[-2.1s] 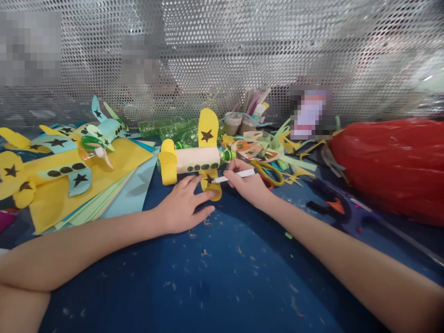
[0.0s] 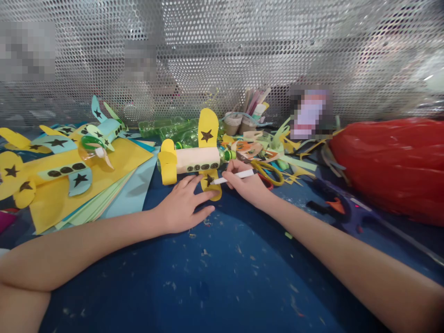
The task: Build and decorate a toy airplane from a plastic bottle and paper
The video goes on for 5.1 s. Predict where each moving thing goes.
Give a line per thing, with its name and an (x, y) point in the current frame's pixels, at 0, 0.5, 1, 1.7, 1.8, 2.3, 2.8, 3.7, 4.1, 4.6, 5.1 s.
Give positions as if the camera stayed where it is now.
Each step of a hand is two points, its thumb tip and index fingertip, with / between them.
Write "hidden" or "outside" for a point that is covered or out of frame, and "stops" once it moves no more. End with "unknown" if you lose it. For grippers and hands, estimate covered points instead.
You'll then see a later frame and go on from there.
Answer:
white marker with black tip: (234, 177) (242, 172) (239, 172) stops
right hand: (222, 173)/(230, 178) (233, 165)/(244, 172) (230, 166)/(237, 173) stops

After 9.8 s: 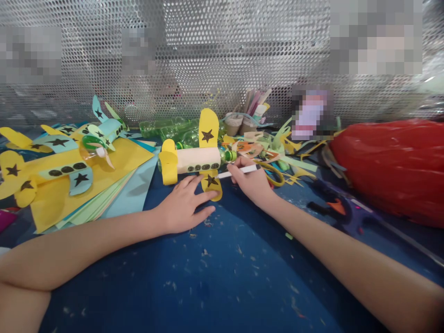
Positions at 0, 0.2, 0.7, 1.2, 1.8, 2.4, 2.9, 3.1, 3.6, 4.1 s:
bottle airplane with yellow wings and cream body: (197, 160) (197, 160) (197, 160) (197, 158) (198, 157) (201, 153) (212, 154) (212, 154) (215, 154) (217, 155)
white marker with black tip: (238, 171) (238, 171) (238, 171) (251, 162) (244, 163) (245, 163) (227, 196) (220, 195) (215, 187) (216, 180)
left hand: (213, 207)/(217, 194) (213, 207)/(217, 194) (213, 208)/(217, 195) (212, 206)/(218, 181) (196, 177)/(197, 166) (171, 159)/(165, 147) (182, 160)/(180, 147) (185, 162)/(181, 149) (190, 167)/(183, 149) (193, 169)/(187, 152)
right hand: (230, 166)/(236, 174) (231, 167)/(237, 173) (230, 166)/(236, 174) (243, 151)/(242, 151) (229, 164)/(232, 157) (232, 161)/(236, 155) (219, 191)/(208, 181) (215, 193)/(211, 191) (210, 190)/(210, 188) (214, 184)/(212, 183)

